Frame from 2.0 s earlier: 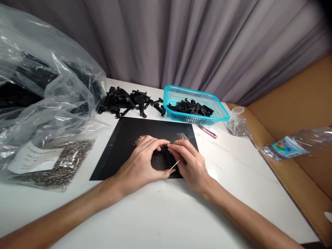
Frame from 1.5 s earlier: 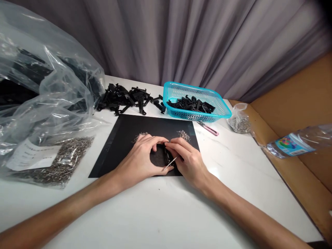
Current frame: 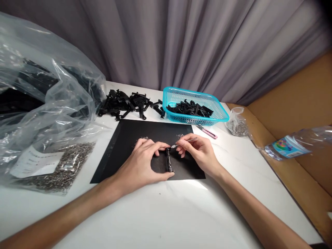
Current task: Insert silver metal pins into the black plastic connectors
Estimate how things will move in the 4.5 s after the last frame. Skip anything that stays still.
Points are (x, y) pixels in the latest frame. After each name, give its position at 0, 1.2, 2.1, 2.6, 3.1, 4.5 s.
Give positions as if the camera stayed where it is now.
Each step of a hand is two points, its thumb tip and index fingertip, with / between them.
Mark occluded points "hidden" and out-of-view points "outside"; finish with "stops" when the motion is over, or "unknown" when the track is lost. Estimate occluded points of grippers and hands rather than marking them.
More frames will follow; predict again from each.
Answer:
black plastic connector: hidden (145, 123) (136, 120) (147, 133) (153, 139) (154, 142)
thin metal pin-pushing tool: (179, 145) hidden (148, 171) (172, 162) (182, 153) (179, 161)
left hand: (171, 173)/(169, 149) (154, 135)/(145, 115) (146, 128)/(133, 112) (152, 142)/(145, 123) (155, 149)/(154, 128) (153, 148)/(161, 131)
right hand: (179, 142)/(178, 145) (179, 141)/(172, 149) (139, 165)/(133, 154) (160, 150)/(156, 152) (163, 148)/(160, 146) (159, 153)/(158, 155)

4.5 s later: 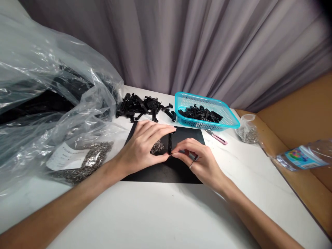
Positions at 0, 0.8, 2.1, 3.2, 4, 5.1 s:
black plastic connector: (170, 143) (170, 146) (166, 139) (167, 143) (171, 144) (175, 147)
thin metal pin-pushing tool: (193, 163) (191, 155) (187, 147) (183, 150) (190, 135) (181, 143)
left hand: (167, 148)/(178, 132) (168, 152)/(178, 134) (168, 150)/(171, 129) (169, 152)/(170, 133) (174, 157)/(173, 132) (177, 161)/(176, 136)
right hand: (174, 154)/(173, 156) (173, 155)/(174, 156) (185, 142)/(178, 150) (179, 149)/(173, 154) (185, 138)/(178, 147) (177, 145)/(179, 158)

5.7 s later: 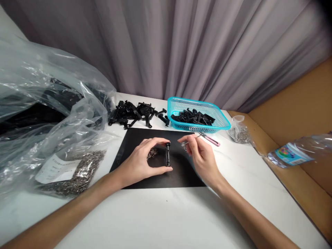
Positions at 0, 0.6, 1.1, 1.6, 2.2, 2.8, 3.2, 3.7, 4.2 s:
thin metal pin-pushing tool: (192, 139) (180, 145) (182, 143) (172, 154) hidden hidden (150, 169) (156, 163) (160, 168)
left hand: (170, 168)/(169, 144) (170, 173)/(169, 150) (170, 173)/(169, 150) (167, 163)/(167, 143) (149, 143)/(151, 140) (141, 126)/(139, 121) (144, 128)/(135, 123) (146, 130)/(135, 124) (148, 133)/(136, 128)
right hand: (188, 138)/(178, 144) (177, 144)/(172, 149) (183, 138)/(177, 146) (163, 157)/(167, 160) (148, 116)/(151, 116) (144, 140)/(142, 129) (148, 172)/(140, 162) (155, 159)/(148, 162) (156, 171)/(147, 160)

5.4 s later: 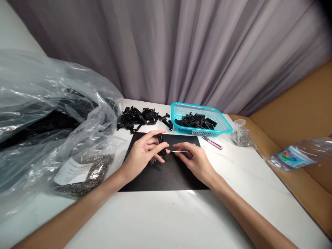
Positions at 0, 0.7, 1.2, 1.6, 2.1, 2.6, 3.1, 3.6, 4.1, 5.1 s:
black plastic connector: (161, 144) (163, 142) (157, 141) (161, 146) (171, 149) (170, 149) (171, 153) (172, 156) (172, 154) (171, 154)
thin metal pin-pushing tool: (180, 151) (183, 147) (184, 146) (184, 150) (185, 150) (181, 158) (179, 162) (179, 165) (181, 159) (191, 141)
left hand: (168, 142)/(167, 132) (159, 134)/(165, 131) (166, 142)/(165, 139) (171, 150)/(166, 147) (175, 163)/(172, 135) (172, 160)/(174, 137) (171, 161)/(178, 142) (171, 163)/(179, 144) (172, 163)/(177, 143) (174, 164)/(173, 143)
right hand: (177, 152)/(173, 150) (179, 149)/(177, 144) (180, 148)/(179, 151) (181, 150)/(178, 136) (179, 150)/(178, 150) (177, 158)/(175, 161) (176, 162)/(173, 167) (177, 164)/(176, 170) (174, 164)/(175, 166) (189, 144)/(189, 154)

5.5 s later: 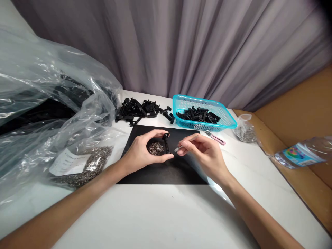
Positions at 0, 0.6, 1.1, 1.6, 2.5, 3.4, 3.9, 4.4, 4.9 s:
black plastic connector: (167, 144) (168, 146) (167, 145) (169, 147) (168, 147) (169, 149) (170, 151) (172, 157) (173, 159)
thin metal pin-pushing tool: (186, 144) (184, 147) (185, 147) (206, 133) (191, 140) (192, 147) (190, 144) (191, 157) (183, 159)
left hand: (171, 156)/(168, 134) (173, 159)/(170, 138) (176, 158)/(169, 138) (176, 161)/(172, 139) (174, 159)/(169, 139) (175, 162)/(171, 139) (175, 165)/(172, 140) (177, 173)/(174, 148) (177, 173)/(173, 149)
right hand: (184, 141)/(182, 146) (184, 143)/(180, 147) (184, 145)/(181, 149) (206, 125)/(201, 136) (189, 140)/(187, 141) (187, 149)/(182, 143) (188, 140)/(183, 142) (183, 149)/(183, 137) (179, 149)/(176, 137)

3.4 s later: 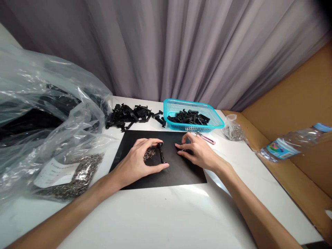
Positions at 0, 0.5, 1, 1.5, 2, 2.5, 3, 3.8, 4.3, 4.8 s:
black plastic connector: (161, 153) (162, 155) (165, 161) stops
thin metal pin-pushing tool: (184, 150) (182, 146) (182, 159) (174, 162) (170, 165) (171, 168) (172, 173) (185, 154) (177, 148) (176, 149)
left hand: (167, 166)/(163, 144) (167, 168)/(164, 144) (169, 176)/(166, 151) stops
right hand: (179, 152)/(174, 147) (179, 143)/(174, 145) (174, 152)/(174, 141) (171, 152)/(167, 141) (170, 152)/(162, 148) (171, 155)/(164, 153) (172, 158)/(162, 154) (188, 142)/(177, 152) (173, 148)/(170, 150) (172, 150)/(169, 151)

